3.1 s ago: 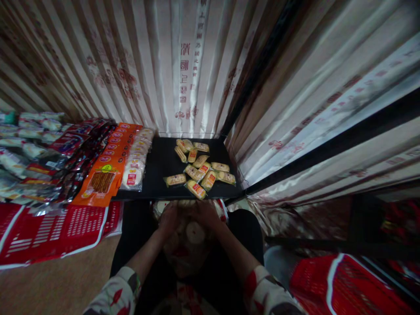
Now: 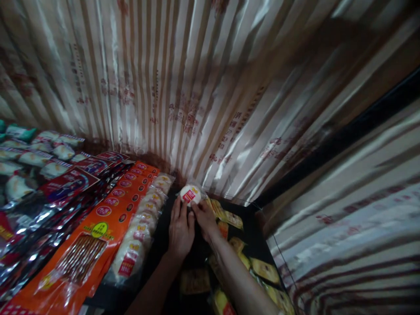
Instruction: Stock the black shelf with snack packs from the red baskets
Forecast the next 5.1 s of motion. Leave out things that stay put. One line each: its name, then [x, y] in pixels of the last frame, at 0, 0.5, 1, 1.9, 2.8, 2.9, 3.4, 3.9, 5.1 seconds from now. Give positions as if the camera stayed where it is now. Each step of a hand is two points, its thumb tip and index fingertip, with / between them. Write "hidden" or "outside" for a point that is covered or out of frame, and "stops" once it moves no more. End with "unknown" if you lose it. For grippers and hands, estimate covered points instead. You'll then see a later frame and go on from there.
round white cake pack with red label: [190, 195] [180, 187] stops
round white cake pack with red label: hidden hidden hidden hidden hidden hidden outside outside [182, 223]
left hand: [189, 214]/[187, 200] [184, 210]/[184, 200] [182, 210]/[182, 200] outside outside outside outside outside [176, 231]/[175, 218]
right hand: [192, 202]/[189, 201] [185, 193]/[187, 191] [185, 193]/[188, 190] outside outside outside outside outside [187, 220]/[187, 223]

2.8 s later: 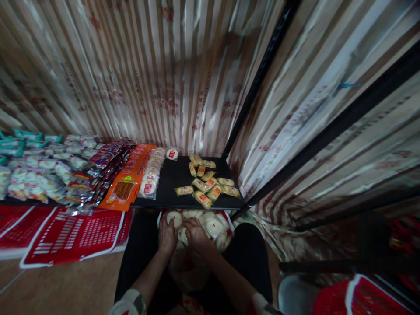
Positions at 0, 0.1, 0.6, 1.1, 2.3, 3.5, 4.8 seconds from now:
round white cake pack with red label: hidden hidden [176, 229] [181, 223] [175, 166] [173, 155] [171, 157]
left hand: [173, 230]/[175, 220] [170, 230]/[175, 224] [172, 224]/[176, 227] [173, 215]/[176, 212] [173, 170]/[172, 166] [175, 167]/[174, 160] [177, 209]/[181, 201]
right hand: [188, 230]/[181, 226] [187, 231]/[181, 225] [177, 226]/[172, 222] [185, 219]/[181, 220] [178, 163]/[178, 165] [178, 158]/[180, 156] [182, 203]/[173, 199]

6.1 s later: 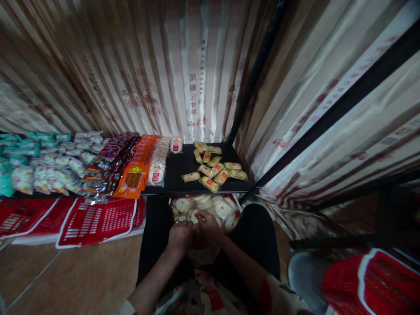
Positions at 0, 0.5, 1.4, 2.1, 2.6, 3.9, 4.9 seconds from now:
round white cake pack with red label: [194, 220] [186, 211] [178, 173] [177, 152] stops
left hand: [190, 229]/[192, 229] [183, 206]/[183, 206] [181, 182]/[179, 179] [176, 158]/[178, 156] [181, 156]/[181, 153] [205, 231]/[212, 218] [204, 208]/[205, 214]
right hand: [199, 217]/[194, 217] [190, 205]/[189, 205] [183, 173]/[185, 171] [180, 149]/[183, 149] [181, 149]/[181, 149] [219, 224]/[213, 215] [213, 220]/[210, 218]

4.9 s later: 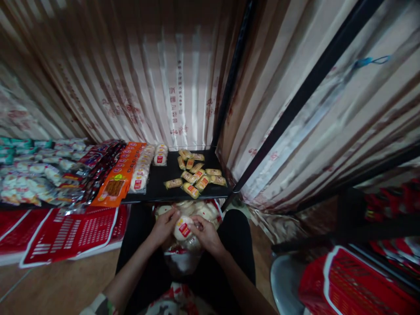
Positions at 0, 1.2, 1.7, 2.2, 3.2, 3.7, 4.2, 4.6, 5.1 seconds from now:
round white cake pack with red label: [184, 228] [168, 177] [160, 166] stops
round white cake pack with red label: hidden hidden hidden hidden hidden hidden hidden [187, 233] [171, 217]
left hand: [179, 213]/[182, 219] [159, 184]/[161, 178] [162, 175]/[163, 168] [162, 173]/[163, 168] [178, 223]/[184, 218] [182, 254]/[186, 235] [187, 241]/[187, 237] [176, 231]/[178, 232] [164, 217]/[161, 218]
right hand: [189, 225]/[187, 224] [172, 176]/[175, 180] [165, 164]/[166, 167] [166, 163]/[167, 163] [193, 221]/[190, 221] [200, 228]/[196, 218] [207, 235]/[200, 227] [207, 236]/[200, 225] [197, 225]/[196, 214]

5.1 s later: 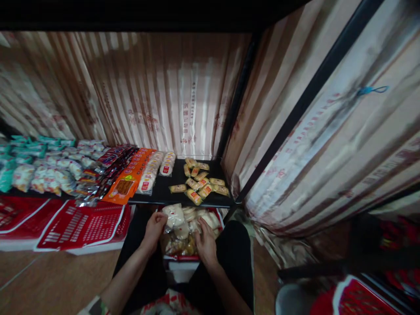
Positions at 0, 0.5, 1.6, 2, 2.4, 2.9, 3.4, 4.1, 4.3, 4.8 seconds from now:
round white cake pack with red label: [173, 216] [172, 222] [167, 194] [170, 177] [166, 175] stops
left hand: [167, 216]/[164, 218] [165, 214]/[166, 215] [160, 197]/[160, 201] [163, 185]/[165, 178] [165, 185]/[167, 178] [164, 183]/[166, 177] [162, 187]/[167, 184] [175, 240]/[180, 227] [178, 242]/[180, 231] [177, 235]/[179, 228]
right hand: [198, 230]/[197, 220] [180, 225]/[175, 216] [168, 193]/[171, 192] [172, 177]/[175, 177] [170, 174]/[171, 174] [170, 175]/[171, 175] [173, 177]/[173, 175] [190, 233]/[186, 226] stops

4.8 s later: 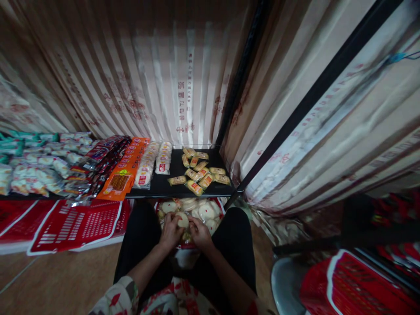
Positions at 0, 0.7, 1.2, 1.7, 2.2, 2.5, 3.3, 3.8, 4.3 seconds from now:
round white cake pack with red label: [182, 220] [180, 210] [168, 198] [162, 170] stops
left hand: [180, 228]/[182, 220] [174, 203]/[177, 208] [163, 199]/[164, 199] [160, 185]/[161, 176] [159, 188]/[163, 181] [162, 186]/[164, 177] [164, 185]/[164, 176] [164, 190]/[169, 188] [178, 217]/[185, 210]
right hand: [192, 226]/[186, 218] [186, 208]/[184, 207] [170, 197]/[172, 199] [165, 170]/[168, 172] [168, 172]/[169, 173] [167, 172]/[169, 174] [167, 169]/[169, 168] [194, 200]/[190, 200] [196, 210]/[192, 204]

